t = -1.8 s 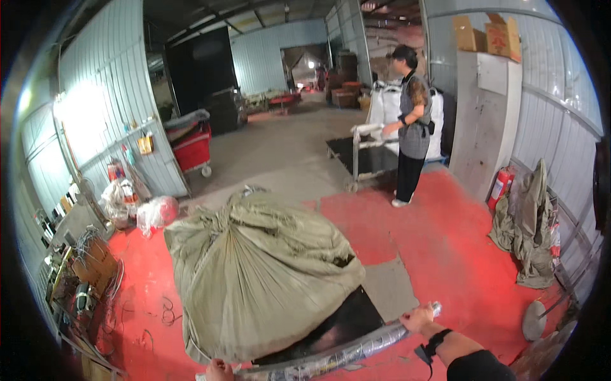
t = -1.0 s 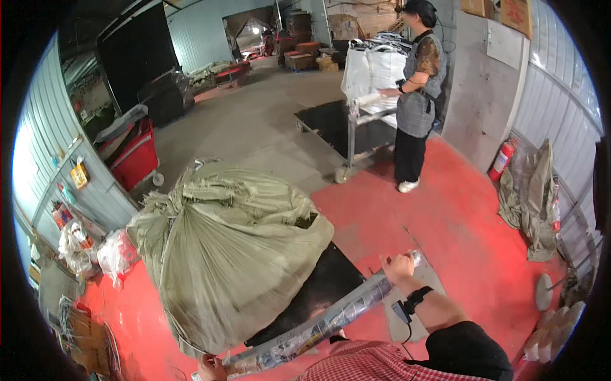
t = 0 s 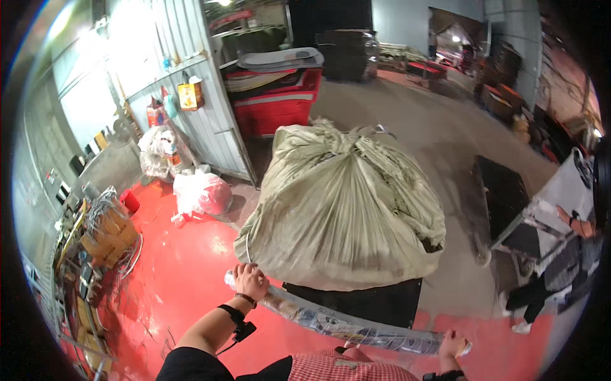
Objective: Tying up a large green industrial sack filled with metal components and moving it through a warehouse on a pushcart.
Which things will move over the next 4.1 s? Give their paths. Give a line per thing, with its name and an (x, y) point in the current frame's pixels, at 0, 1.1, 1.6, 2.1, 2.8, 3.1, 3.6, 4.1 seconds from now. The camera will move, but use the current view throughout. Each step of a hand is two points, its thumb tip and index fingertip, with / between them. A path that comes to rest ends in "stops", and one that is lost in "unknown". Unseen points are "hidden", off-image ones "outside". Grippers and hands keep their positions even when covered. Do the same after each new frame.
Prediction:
large tied green sack: (344, 208) (325, 211) (309, 210) (314, 187) (320, 159) (319, 149) (320, 137) (313, 133)
black flatbed pushcart with metal handle: (358, 303) (323, 300) (316, 290) (341, 261) (361, 219) (365, 199) (365, 176) (356, 170)
left hand: (266, 277)/(261, 277) (256, 264)/(252, 262) (244, 285)/(253, 275) (266, 281)/(271, 266) (312, 258)/(309, 250) (329, 239)/(322, 233) (341, 213)/(334, 209) (332, 199)/(328, 192)
right hand: (450, 330)/(448, 335) (411, 346)/(410, 350) (382, 335)/(387, 337) (420, 288)/(423, 291) (446, 222)/(448, 227) (440, 192)/(445, 196) (435, 161)/(440, 167) (421, 148)/(425, 152)

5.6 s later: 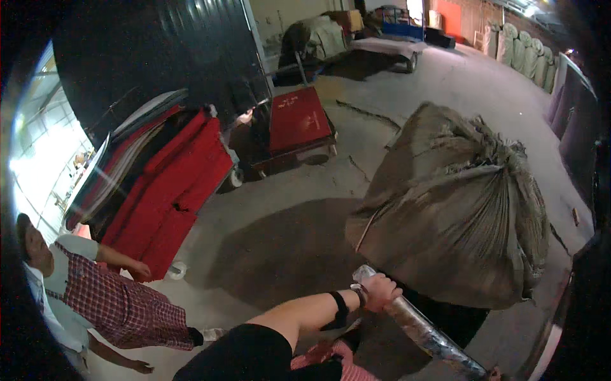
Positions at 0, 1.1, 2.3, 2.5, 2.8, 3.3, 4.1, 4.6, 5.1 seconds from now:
large tied green sack: (458, 210) (487, 153) (510, 153) (512, 156) (506, 153) (513, 166) (528, 170) (531, 168) (536, 171)
black flatbed pushcart with metal handle: (444, 316) (464, 216) (501, 204) (510, 227) (479, 224) (508, 234) (514, 229) (514, 224) (519, 223)
left hand: (387, 304)/(396, 291) (444, 177)/(449, 163) (459, 164)/(465, 156) (470, 170)/(473, 166) (473, 175)/(478, 166) (473, 190)/(478, 184) (480, 192)/(482, 186) (483, 189)/(485, 183) (485, 181)/(487, 174)
right hand: (493, 349)/(491, 354) (548, 260)/(542, 272) (541, 267)/(537, 279) (538, 280)/(534, 292) (538, 270)/(537, 284) (531, 280)/(529, 293) (532, 282)/(526, 294) (530, 281)/(526, 292) (529, 277)/(525, 288)

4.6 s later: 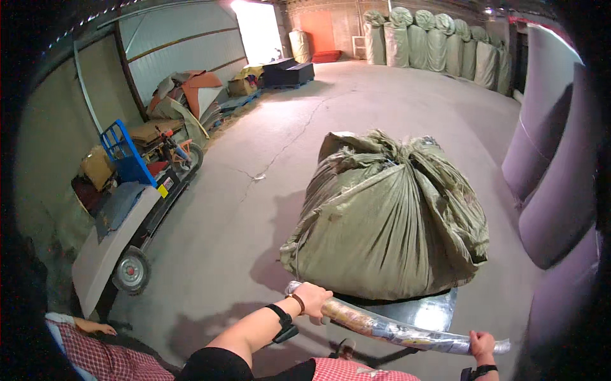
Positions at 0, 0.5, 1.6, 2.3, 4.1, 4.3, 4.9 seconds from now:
large tied green sack: (391, 217) (402, 213) (416, 214) (407, 210) (389, 211) (387, 211) (403, 209)
black flatbed pushcart with metal handle: (401, 310) (408, 304) (400, 304) (393, 299) (373, 293) (371, 291) (384, 291)
left hand: (321, 311)/(324, 299) (321, 299)/(322, 285) (307, 270)/(314, 256) (307, 264)/(310, 254) (310, 256)/(314, 250) (308, 256)/(314, 249) (311, 247)/(317, 242)
right hand: (472, 333)/(474, 340) (465, 336)/(467, 345) (428, 349)/(430, 355) (427, 362)/(427, 367) (406, 346)/(407, 356) (405, 346)/(407, 355) (411, 343)/(413, 352)

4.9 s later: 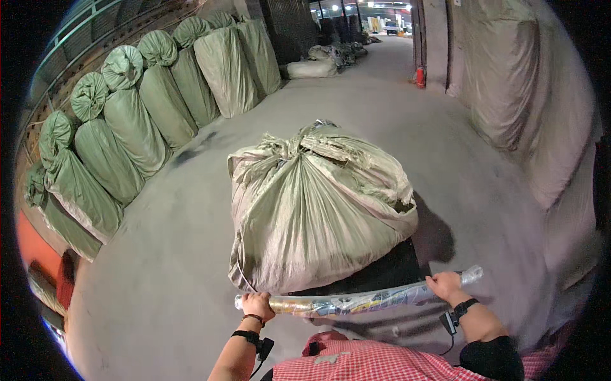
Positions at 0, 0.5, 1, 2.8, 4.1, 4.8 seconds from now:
large tied green sack: (317, 208) (315, 199) (309, 199) (254, 198) (314, 203) (308, 181)
black flatbed pushcart with metal handle: (368, 276) (353, 251) (339, 250) (231, 249) (287, 255) (278, 221)
left hand: (268, 308)/(268, 299) (263, 292)/(263, 286) (264, 285)/(260, 279) (177, 247)/(179, 246) (218, 209)/(221, 208) (277, 165)/(279, 164)
right hand: (429, 279)/(435, 282) (428, 270)/(434, 274) (406, 261)/(414, 267) (217, 272)/(231, 287) (241, 288)/(247, 297) (261, 238)/(264, 246)

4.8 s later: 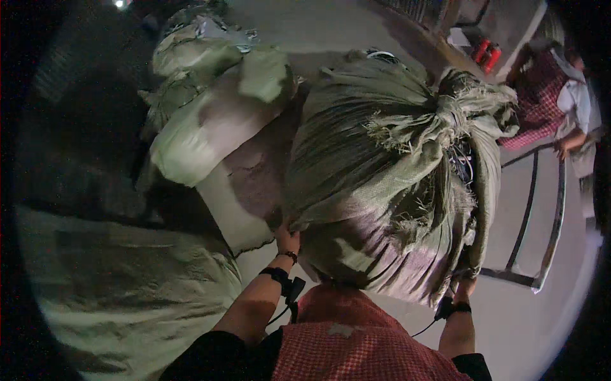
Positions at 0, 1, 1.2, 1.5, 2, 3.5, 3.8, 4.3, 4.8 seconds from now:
large tied green sack: (396, 181) (399, 178) (400, 178) (401, 181) (392, 180) (361, 156) (326, 164) (350, 168) (333, 181)
left hand: (297, 227)/(292, 221) (288, 241)/(290, 239) (299, 222)/(302, 223) (305, 219)/(308, 222) (304, 214)/(306, 215) (227, 196)/(232, 190) (247, 180)/(236, 174) (354, 287)/(346, 284) (313, 277)/(309, 274)
right hand: (459, 274)/(469, 269) (445, 295)/(441, 291) (443, 299)/(436, 295) (443, 303)/(438, 296) (446, 286)/(442, 280) (417, 220)/(415, 212) (336, 196)/(337, 189) (351, 260)/(346, 256) (438, 279)/(441, 274)

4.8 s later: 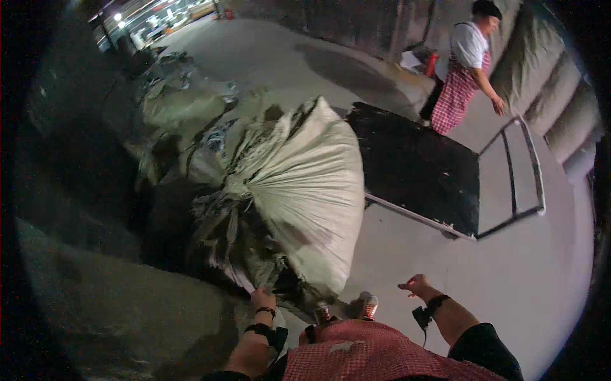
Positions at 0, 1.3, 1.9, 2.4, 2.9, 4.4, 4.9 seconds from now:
large tied green sack: (282, 205) (311, 208) (311, 208) (314, 198) (314, 183) (253, 211) (252, 200)
left hand: (264, 296)/(260, 293) (403, 270)/(396, 270) (470, 259)/(467, 253) (350, 193)/(341, 182) (320, 157)/(322, 161) (238, 201)/(244, 202) (242, 186)/(239, 184)
right hand: (401, 294)/(408, 287) (479, 351)/(476, 353) (487, 355)/(485, 357) (460, 328)/(460, 329) (467, 301)/(465, 306) (370, 295)/(370, 295) (328, 353)/(333, 353)

